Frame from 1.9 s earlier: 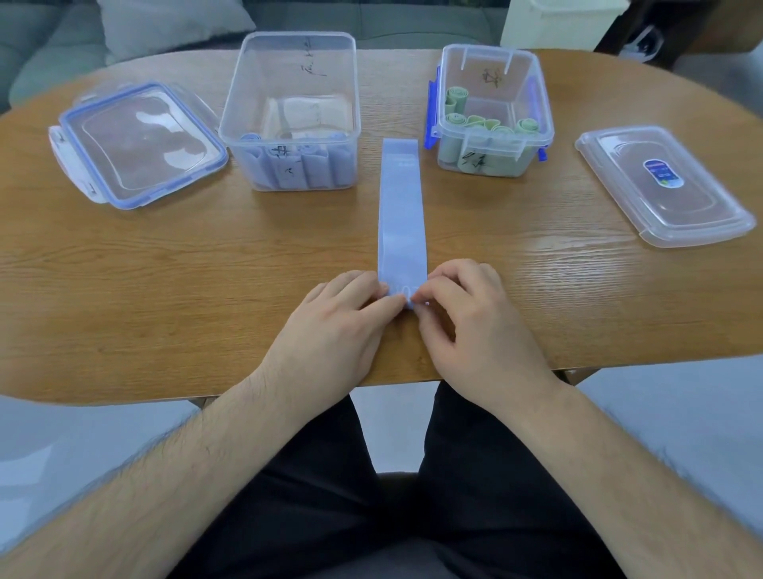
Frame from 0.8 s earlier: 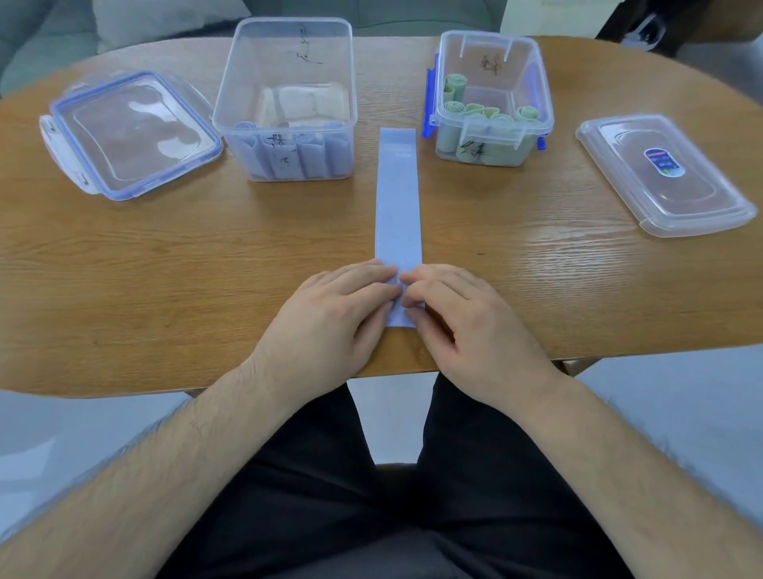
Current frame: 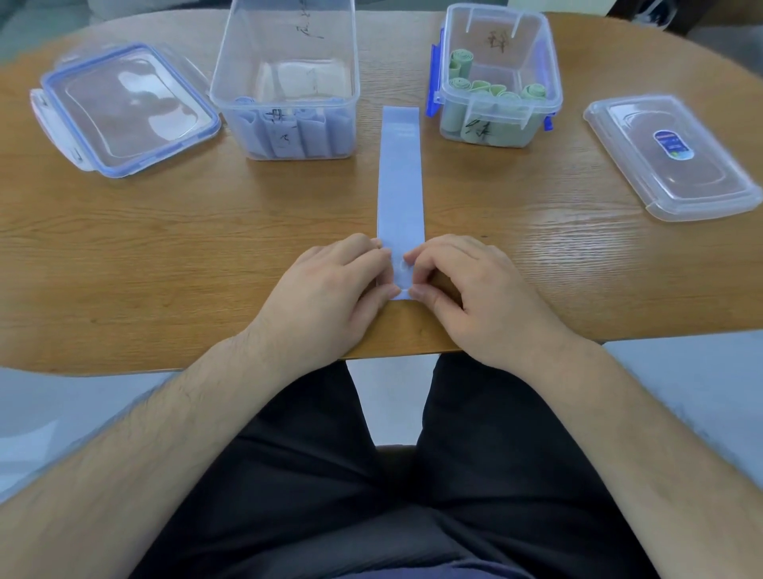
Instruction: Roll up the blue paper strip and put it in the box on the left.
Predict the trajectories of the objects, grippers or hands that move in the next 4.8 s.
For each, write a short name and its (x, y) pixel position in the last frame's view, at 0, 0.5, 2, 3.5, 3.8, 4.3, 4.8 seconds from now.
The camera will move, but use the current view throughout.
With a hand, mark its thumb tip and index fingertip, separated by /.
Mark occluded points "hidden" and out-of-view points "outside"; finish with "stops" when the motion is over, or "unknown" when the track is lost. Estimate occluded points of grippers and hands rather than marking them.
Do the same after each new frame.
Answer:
blue paper strip: (401, 203) (400, 205) (400, 200) (400, 192) (400, 188) (401, 181) (400, 174)
left hand: (392, 284)/(379, 285) (390, 288)/(378, 289) (387, 274)/(383, 273) (385, 273)/(386, 264) (384, 256)/(382, 260) (386, 256)/(394, 245) (392, 248)/(394, 224)
right hand: (415, 286)/(420, 285) (416, 292)/(417, 289) (419, 274)/(416, 275) (427, 273)/(416, 270) (430, 258)/(418, 256) (425, 247)/(417, 245) (423, 238)/(417, 233)

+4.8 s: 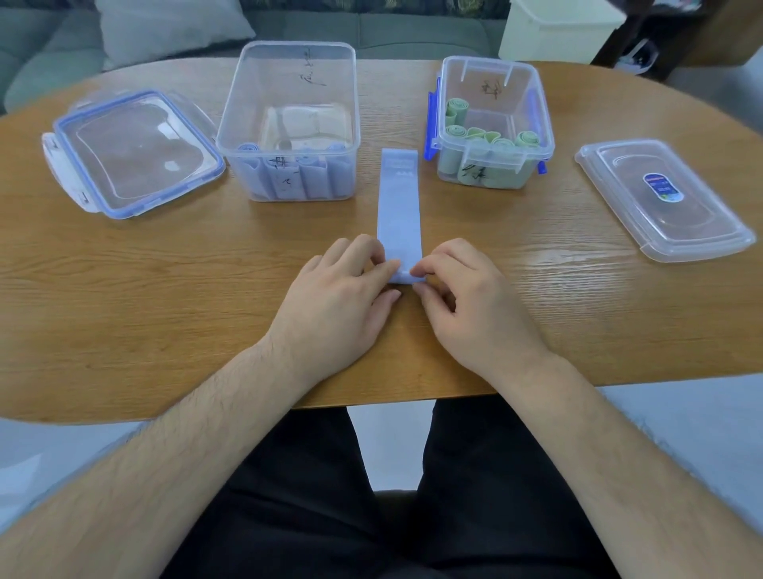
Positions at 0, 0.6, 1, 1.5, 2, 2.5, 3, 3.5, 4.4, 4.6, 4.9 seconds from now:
blue paper strip: (399, 218) (400, 207) (401, 201) (402, 203) (405, 257) (410, 238) (411, 223) (420, 214) (389, 228) stops
left hand: (391, 290)/(393, 266) (389, 271)/(395, 249) (390, 255)/(399, 238) (391, 244)/(392, 233) (399, 300)/(387, 289) (401, 273)/(400, 261) (403, 255)/(393, 236) (402, 244)/(403, 218) (410, 243)/(403, 206) (411, 242)/(403, 203) (404, 238)/(400, 205)
right hand: (422, 281)/(416, 275) (419, 260)/(417, 256) (420, 252)/(415, 242) (419, 247)/(416, 231) (425, 288)/(418, 286) (430, 255)/(422, 252) (420, 240)/(421, 220) (414, 221)/(421, 220) (398, 224)/(376, 219) (396, 223)/(377, 214) (390, 227)/(381, 211)

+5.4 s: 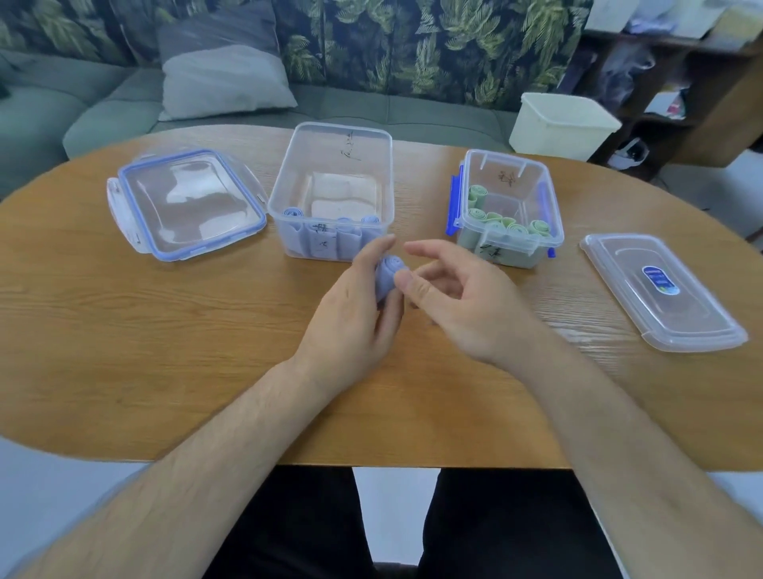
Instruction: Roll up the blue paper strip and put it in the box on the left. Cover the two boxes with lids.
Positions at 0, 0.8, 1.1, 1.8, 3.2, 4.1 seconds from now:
blue paper strip: (387, 276) (337, 249) (322, 220) (304, 202) stops
left hand: (394, 287)/(383, 242) (339, 253)/(334, 241) (327, 223)/(319, 205) (326, 211)/(279, 168) (281, 188)/(280, 168) (199, 248)/(209, 249)
right hand: (395, 277)/(399, 247) (340, 239)/(335, 237) (332, 211)/(323, 202) (306, 202)/(304, 200) (306, 169)/(315, 187) (201, 224)/(209, 245)

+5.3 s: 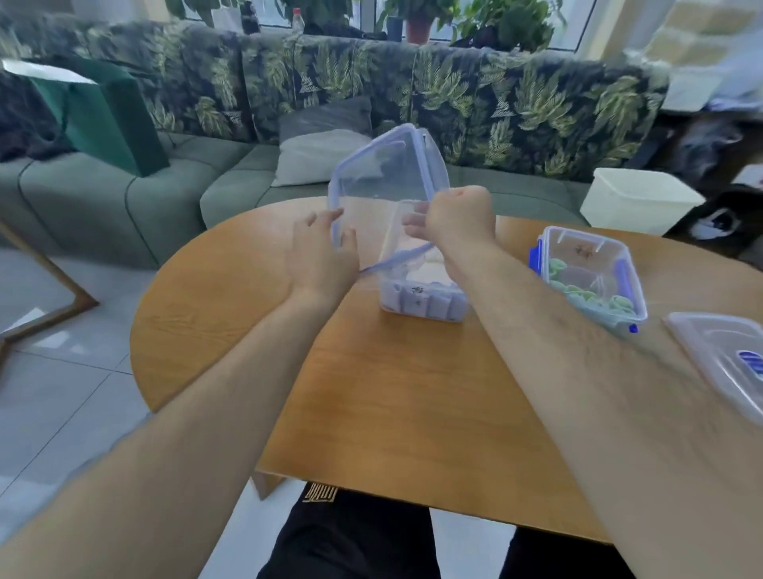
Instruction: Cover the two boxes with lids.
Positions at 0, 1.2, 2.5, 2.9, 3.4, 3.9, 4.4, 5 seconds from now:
clear lid with blue rim: (389, 197) (431, 241) (431, 239) (442, 240) (442, 243) (435, 241) stops
clear lid with blue label: (727, 362) (727, 362) (727, 362) (727, 362) (727, 362) (727, 362) outside outside
left hand: (351, 227)/(340, 212) (394, 241)/(377, 243) (400, 228)/(387, 230) (451, 201)/(438, 210) (452, 193)/(438, 205) (480, 203)/(473, 222) (733, 309)/(732, 331) (749, 363)/(729, 354)
right hand: (437, 207)/(433, 210) (469, 249)/(482, 249) (462, 241)/(474, 245) (416, 290)/(422, 256) (414, 288)/(422, 265) (511, 246)/(504, 262) (756, 317)/(747, 327) outside

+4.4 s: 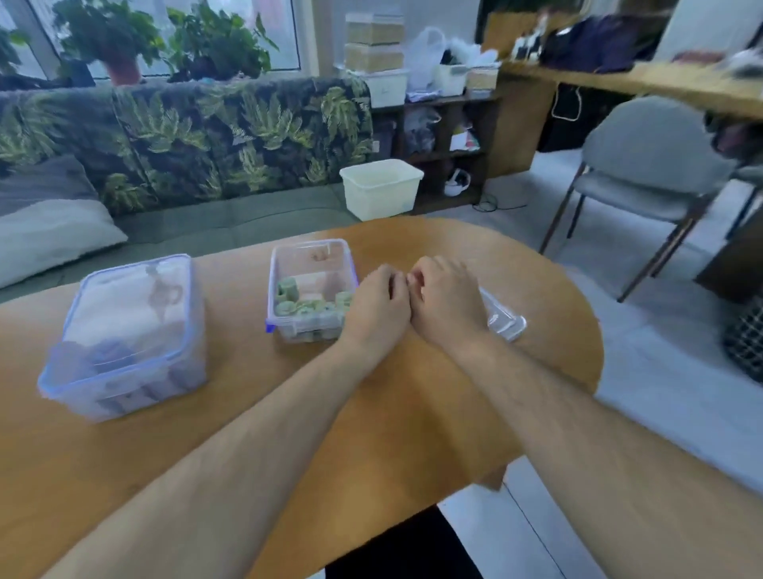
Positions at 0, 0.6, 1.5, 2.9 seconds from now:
clear lid with blue label: (495, 315) (457, 298) (319, 274) (317, 274)
left hand: (398, 277)/(403, 295) (438, 307)/(435, 302) (275, 295)/(273, 293) (275, 283)/(277, 299)
right hand: (415, 276)/(417, 285) (492, 293)/(499, 302) (338, 272)/(357, 289) (342, 274)/(351, 285)

